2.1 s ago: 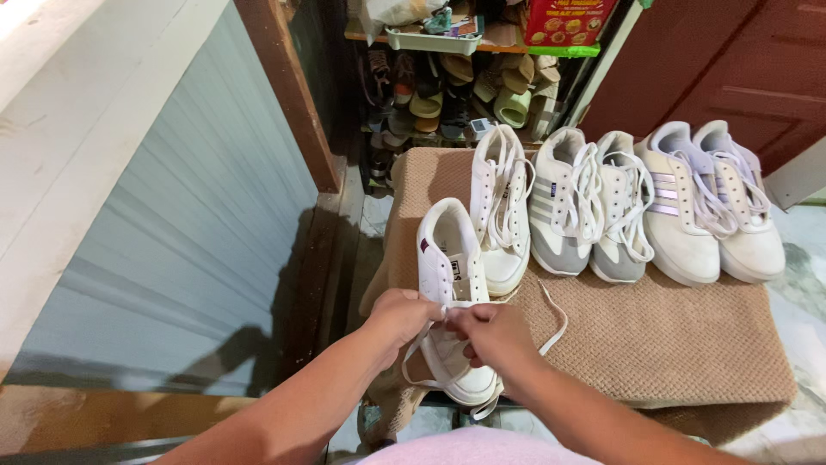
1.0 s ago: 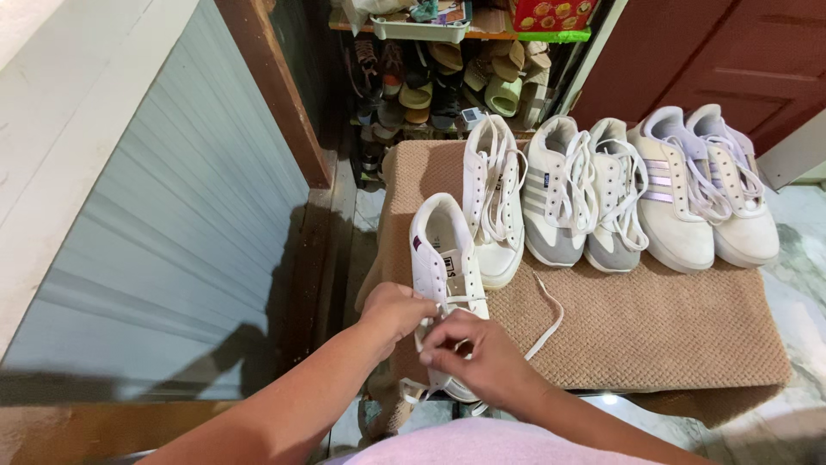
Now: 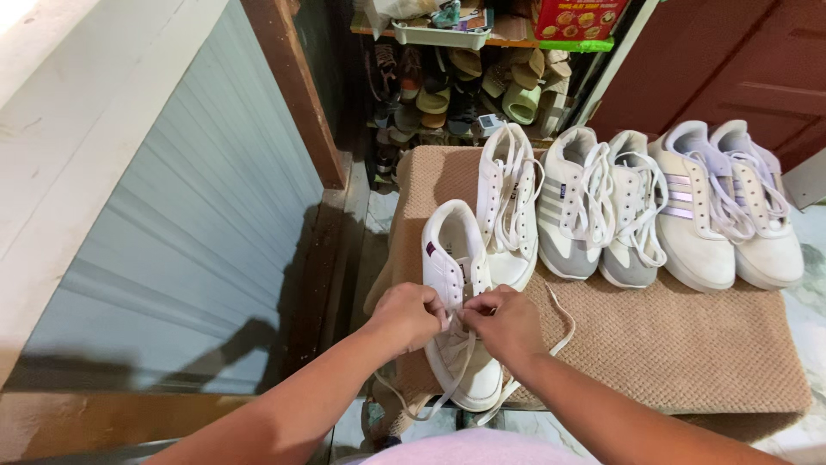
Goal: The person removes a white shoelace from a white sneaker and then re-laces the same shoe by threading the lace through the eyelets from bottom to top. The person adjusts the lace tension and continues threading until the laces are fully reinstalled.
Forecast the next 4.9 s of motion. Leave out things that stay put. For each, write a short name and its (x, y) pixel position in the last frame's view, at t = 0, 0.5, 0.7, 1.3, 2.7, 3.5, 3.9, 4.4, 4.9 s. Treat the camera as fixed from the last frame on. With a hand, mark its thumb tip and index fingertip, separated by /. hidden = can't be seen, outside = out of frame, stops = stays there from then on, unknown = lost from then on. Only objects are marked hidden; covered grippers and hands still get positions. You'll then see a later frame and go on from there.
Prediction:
white shoelace: (457, 323) (467, 325) (468, 327) (459, 322) (437, 324) (449, 328) (445, 325) (440, 316) (452, 324)
left hand: (438, 324)/(437, 324) (456, 284)/(406, 272) (464, 290)/(420, 257) (452, 283)/(425, 252) (429, 294)/(426, 298) (446, 313)/(428, 322) (441, 314)/(437, 319) (437, 302)/(436, 307) (447, 308)/(437, 317)
right hand: (464, 315)/(468, 310) (493, 317)/(498, 312) (479, 334)/(490, 325) (474, 331)/(483, 324) (441, 336)/(450, 321) (456, 345)/(452, 334) (461, 326)/(456, 318) (445, 324)/(458, 326) (459, 336)/(466, 332)

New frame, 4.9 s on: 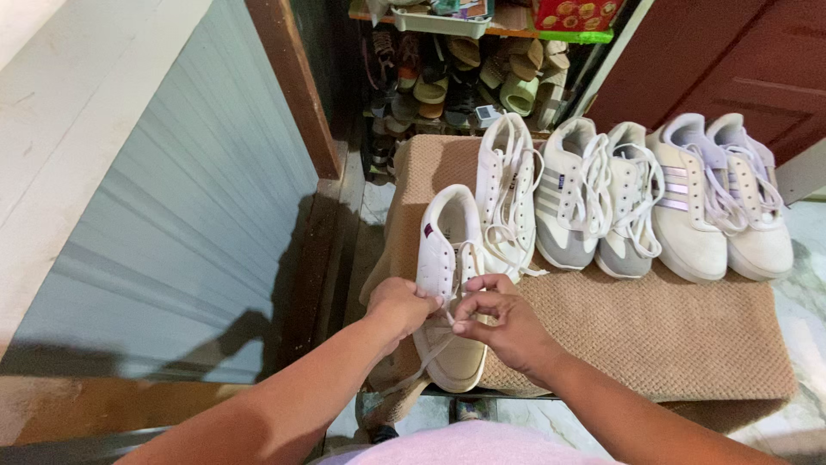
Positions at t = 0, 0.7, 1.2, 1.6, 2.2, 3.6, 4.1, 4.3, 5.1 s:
white shoelace: (449, 316) (444, 313) (438, 336) (439, 328) (442, 320) (445, 323) (435, 324) stops
left hand: (444, 301)/(434, 310) (445, 328)/(446, 329) (435, 308)/(431, 321) (433, 316)/(429, 322) (430, 303)/(432, 319) (436, 305)/(436, 319) (429, 317)/(426, 319) (431, 325)/(425, 323) (436, 315)/(427, 319)
right hand: (455, 329)/(462, 325) (449, 305)/(457, 307) (446, 343)/(448, 341) (457, 317)/(449, 321) (446, 315)/(449, 313) (444, 336)/(445, 338) (443, 331)/(441, 349) (446, 318)/(447, 337) (430, 352)/(433, 356)

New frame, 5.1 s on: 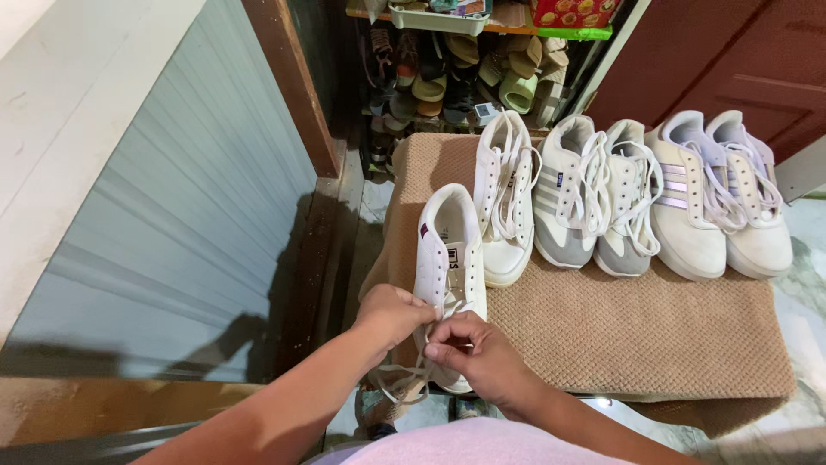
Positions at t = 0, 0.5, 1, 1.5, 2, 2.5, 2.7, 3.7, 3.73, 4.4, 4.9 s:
white shoelace: (436, 323) (435, 319) (446, 325) (458, 317) (449, 313) (446, 298) (454, 303) (471, 312) (471, 313) (474, 315) (482, 313)
left hand: (435, 313)/(427, 317) (430, 314)/(425, 317) (400, 274)/(396, 277) (451, 331)/(424, 318) (437, 292)/(435, 297) (415, 247)/(412, 219) (448, 286)/(457, 276) (476, 296)/(467, 292) stops
right hand: (429, 351)/(432, 355) (443, 338)/(439, 332) (495, 321)/(493, 323) (467, 304)/(478, 315) (471, 301)/(478, 317) (479, 310)/(479, 313) (485, 310)/(483, 315) (484, 309)/(482, 317) (483, 310)/(482, 317) (486, 309)/(487, 316) (497, 319)/(498, 326)

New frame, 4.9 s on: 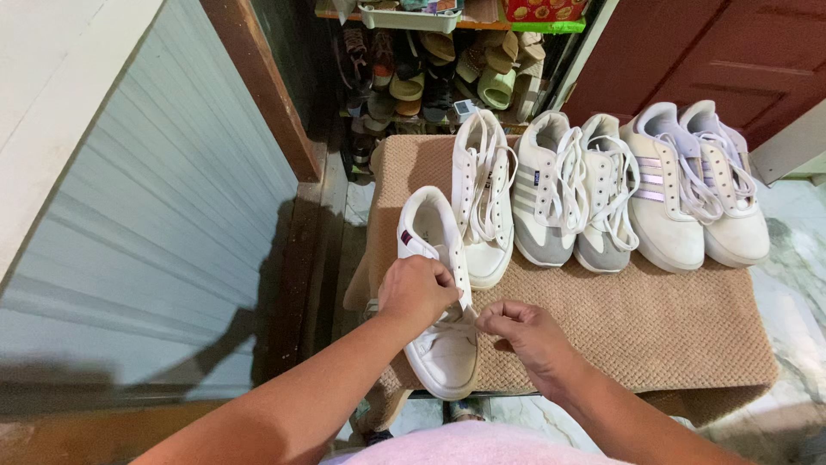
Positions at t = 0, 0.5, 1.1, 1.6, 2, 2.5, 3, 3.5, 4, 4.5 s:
white shoelace: (465, 314) (458, 314) (465, 321) (465, 310) (484, 344) (463, 317) (482, 324) (491, 346) (468, 316) (499, 351)
left hand: (456, 295)/(450, 292) (446, 293)/(443, 289) (456, 317)/(452, 316) (462, 321)/(449, 315) (468, 309)/(441, 298) (462, 327)/(453, 319) (481, 340)/(453, 322) (473, 340)/(455, 316) (456, 325)/(454, 314) (465, 315)/(456, 316)
right hand: (481, 318)/(481, 325) (469, 313)/(472, 318) (476, 316)/(470, 327) (469, 308)/(468, 320) (498, 357)/(498, 363) (468, 305)/(468, 316) (490, 325)/(490, 332) (507, 347)/(512, 357) (467, 311)/(470, 315) (529, 382)/(530, 382)

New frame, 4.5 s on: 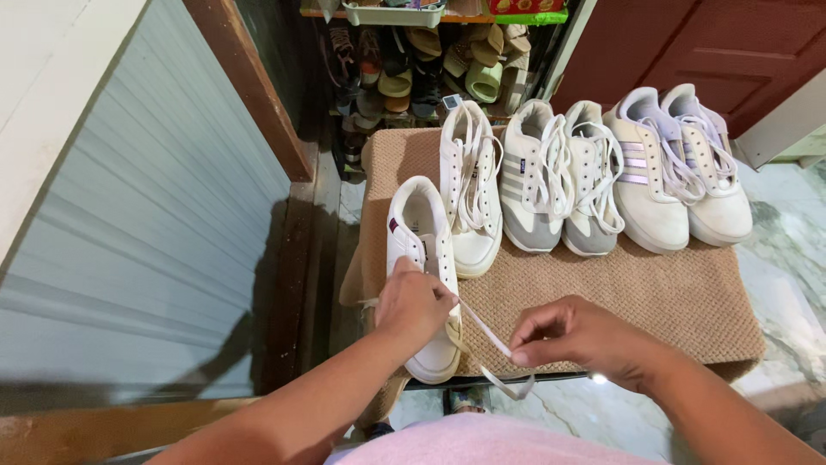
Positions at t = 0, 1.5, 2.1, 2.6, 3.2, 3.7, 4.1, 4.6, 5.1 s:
white shoelace: (488, 335) (465, 317) (462, 304) (453, 301) (455, 313) (432, 311) (449, 284) (450, 263) (465, 274)
left hand: (454, 303)/(446, 304) (451, 311)/(446, 320) (453, 309)/(449, 307) (440, 298)/(433, 293) (432, 290)/(432, 291) (398, 309)/(393, 298) (406, 313)/(400, 312) (473, 321)/(491, 312) (420, 281)/(433, 270)
right hand: (516, 362)/(517, 363) (474, 290)/(477, 302) (479, 305)/(481, 314) (456, 300)/(463, 303) (474, 305)/(478, 311) (451, 348)/(474, 338) (473, 261)/(475, 249) (453, 246)/(414, 232) (507, 237)/(504, 234)

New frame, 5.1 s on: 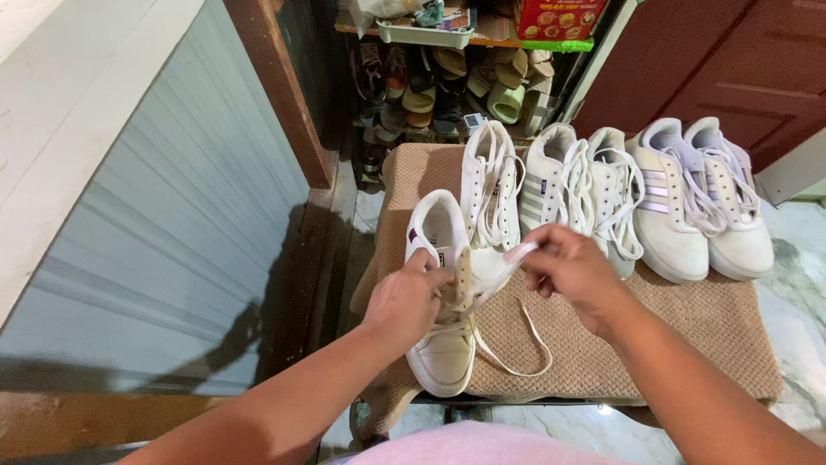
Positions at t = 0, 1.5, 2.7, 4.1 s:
white shoelace: (483, 289) (467, 296) (468, 307) (479, 310)
left hand: (437, 293)/(450, 283) (417, 282)/(412, 279) (450, 325)/(450, 327) (446, 348)/(469, 308)
right hand: (526, 255)/(523, 252) (507, 266)/(516, 262) (455, 334)/(473, 316) (472, 321)/(469, 329)

